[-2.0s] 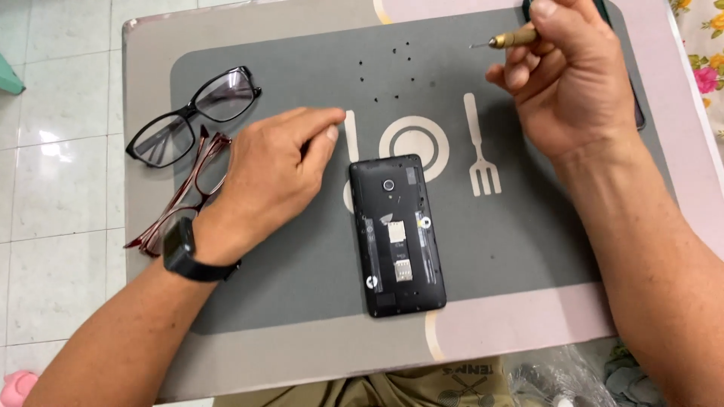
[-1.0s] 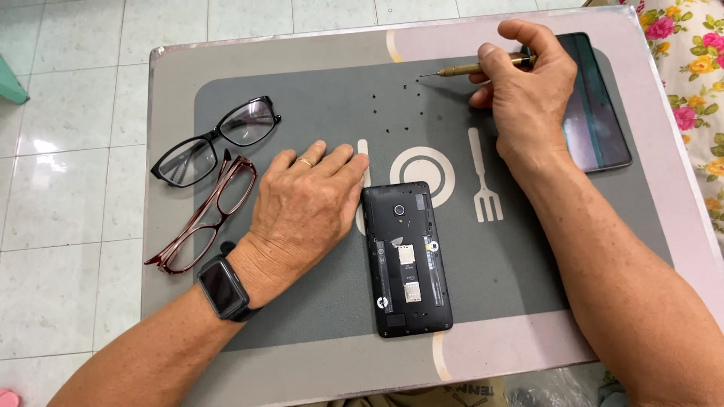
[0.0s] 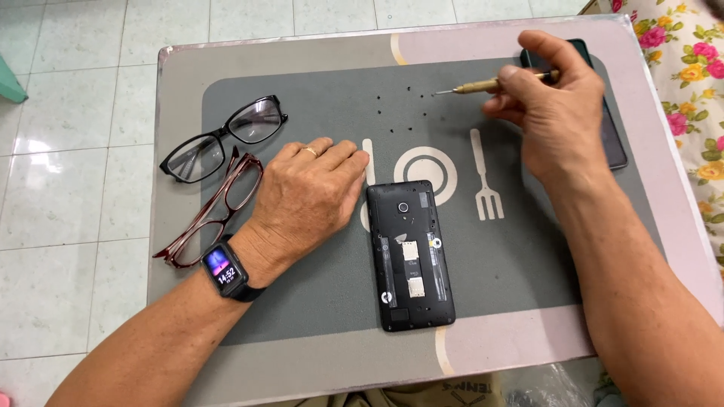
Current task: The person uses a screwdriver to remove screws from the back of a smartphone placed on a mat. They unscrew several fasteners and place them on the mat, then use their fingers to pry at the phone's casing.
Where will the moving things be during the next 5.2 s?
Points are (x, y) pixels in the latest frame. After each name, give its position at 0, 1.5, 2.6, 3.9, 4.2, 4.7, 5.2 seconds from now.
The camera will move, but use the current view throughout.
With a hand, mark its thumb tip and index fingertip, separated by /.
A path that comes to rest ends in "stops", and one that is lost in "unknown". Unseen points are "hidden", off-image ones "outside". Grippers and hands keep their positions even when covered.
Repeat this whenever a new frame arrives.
gold precision screwdriver: (493, 85) (497, 143) (485, 160) (483, 161) (483, 160) (498, 148) (514, 139)
tiny black screw: (433, 95) (443, 157) (429, 182) (428, 183) (427, 182) hidden hidden
left hand: (360, 161)/(353, 168) (351, 168)/(353, 169) (355, 169)/(357, 171) (352, 170)/(353, 175) (351, 170)/(353, 174) (362, 175)/(364, 175) (447, 163)/(427, 161)
right hand: (503, 69)/(521, 37) (498, 116)/(493, 111) (482, 135)/(488, 135) (481, 134)/(488, 132) (480, 137)/(488, 129) (495, 132)/(502, 113) (522, 121)/(528, 96)

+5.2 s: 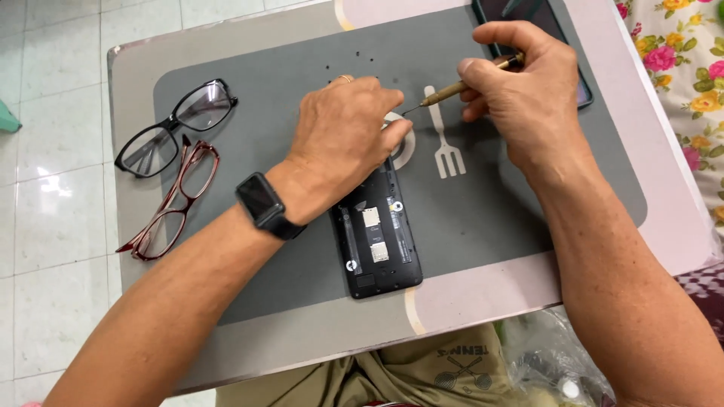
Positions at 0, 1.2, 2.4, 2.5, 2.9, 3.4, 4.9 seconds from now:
gold precision screwdriver: (462, 86) (495, 62) (472, 69) (470, 67) (466, 69) (464, 70) (445, 118)
tiny black screw: hidden hidden (405, 96) (405, 96) (405, 96) (405, 96) (392, 145)
left hand: (403, 123)/(381, 124) (319, 142)/(317, 159) (348, 131)/(351, 131) (334, 142)/(319, 165) (321, 146)/(306, 165) (322, 149)/(308, 163) (325, 155)/(305, 173)
right hand: (464, 65)/(470, 38) (478, 57)/(489, 12) (466, 52)/(487, 15) (464, 54)/(485, 15) (463, 51)/(487, 18) (459, 54)/(483, 20) (440, 115)/(457, 62)

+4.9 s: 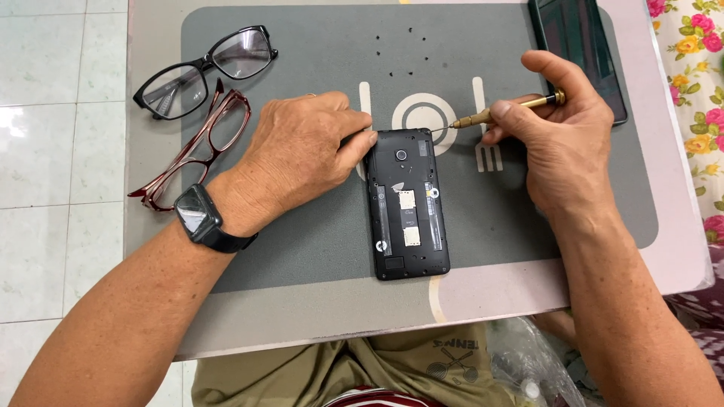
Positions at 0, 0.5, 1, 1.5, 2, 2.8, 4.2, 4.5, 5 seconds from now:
gold precision screwdriver: (498, 113) (498, 113) (480, 100) (452, 82) (456, 87) (454, 87) (457, 88) stops
left hand: (368, 129)/(343, 145) (369, 129)/(347, 143) (369, 131)/(357, 136) (375, 144)/(374, 129) (376, 144)/(373, 129) (377, 144)/(374, 130) (379, 145)/(373, 134) (378, 145)/(376, 131) (377, 145)/(376, 128)
right hand: (495, 109)/(521, 59) (494, 109)/(521, 58) (469, 104)/(457, 48) (443, 84)/(431, 63) (424, 73)/(440, 70) (446, 91)/(417, 47) (447, 84)/(418, 57) (432, 85)/(426, 54) (455, 69)/(428, 62)

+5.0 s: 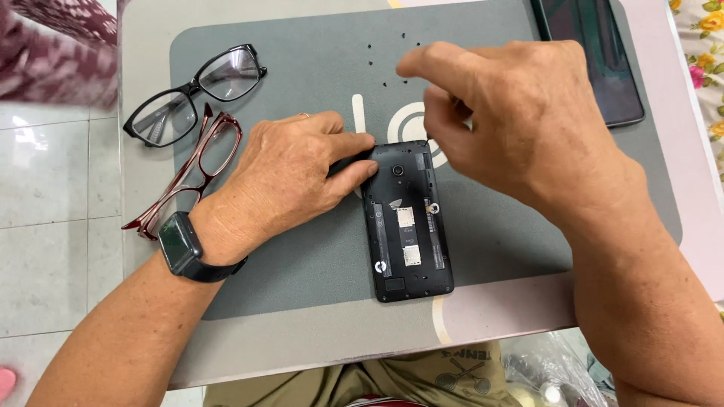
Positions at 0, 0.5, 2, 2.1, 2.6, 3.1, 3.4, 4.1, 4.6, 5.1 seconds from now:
gold precision screwdriver: (452, 104) (440, 112) (452, 110) (452, 107) (456, 113) (455, 108) (446, 118) (438, 117) (454, 109) (454, 114)
left hand: (371, 162)/(370, 143) (371, 161)/(370, 145) (369, 162)/(371, 141) (371, 162)/(372, 143) (386, 183)/(389, 159) (393, 172)/(366, 180) (392, 171)/(365, 179) (375, 162)/(365, 182) (392, 183)/(372, 173) (390, 183)/(379, 165)
right hand: (447, 82)/(416, 77) (441, 115)/(380, 89) (445, 108)/(397, 86) (446, 98)/(405, 76) (450, 112)/(413, 85) (430, 96)/(422, 76) (448, 117)/(391, 99) (447, 105)/(397, 86) (439, 94)/(418, 80) (454, 107)/(407, 77)

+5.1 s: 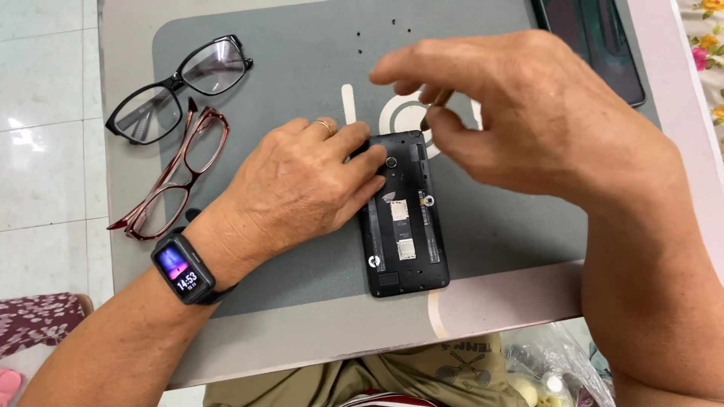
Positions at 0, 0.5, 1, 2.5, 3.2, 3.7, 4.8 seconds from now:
gold precision screwdriver: (440, 102) (448, 91) (446, 95) (438, 105) (446, 101) (445, 101) (447, 87)
left hand: (379, 177)/(367, 158) (381, 174)/(368, 156) (380, 175)/(368, 156) (379, 175)/(368, 153) (378, 173)/(367, 153) (379, 172)/(369, 153) (370, 181)/(345, 153)
right hand: (440, 95)/(390, 64) (433, 89)/(401, 62) (444, 81)/(402, 63) (437, 94)/(384, 69) (433, 101)/(389, 71) (443, 103)/(386, 82) (443, 79)/(403, 55)

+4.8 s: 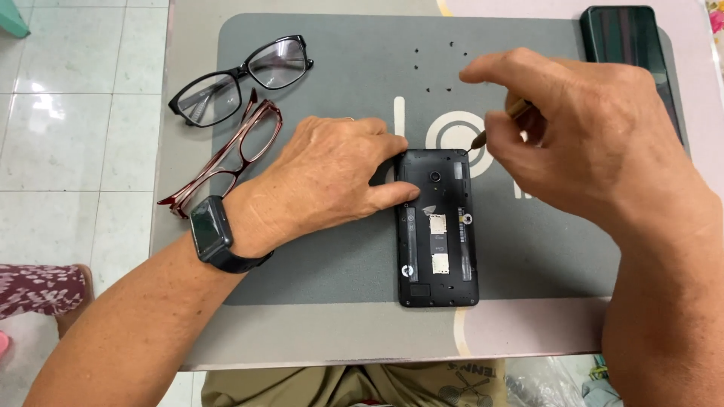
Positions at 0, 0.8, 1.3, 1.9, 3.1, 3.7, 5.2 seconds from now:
left hand: (413, 190)/(389, 160) (411, 190)/(401, 150) (411, 191)/(402, 147) (411, 189)/(401, 150) (411, 189)/(400, 150) (411, 188)/(395, 159) (408, 193)/(389, 160)
right hand: (507, 103)/(474, 76) (503, 110)/(479, 70) (491, 109)/(473, 83) (513, 134)/(454, 92) (499, 122)/(469, 83) (510, 120)/(476, 84) (502, 116)/(480, 76)

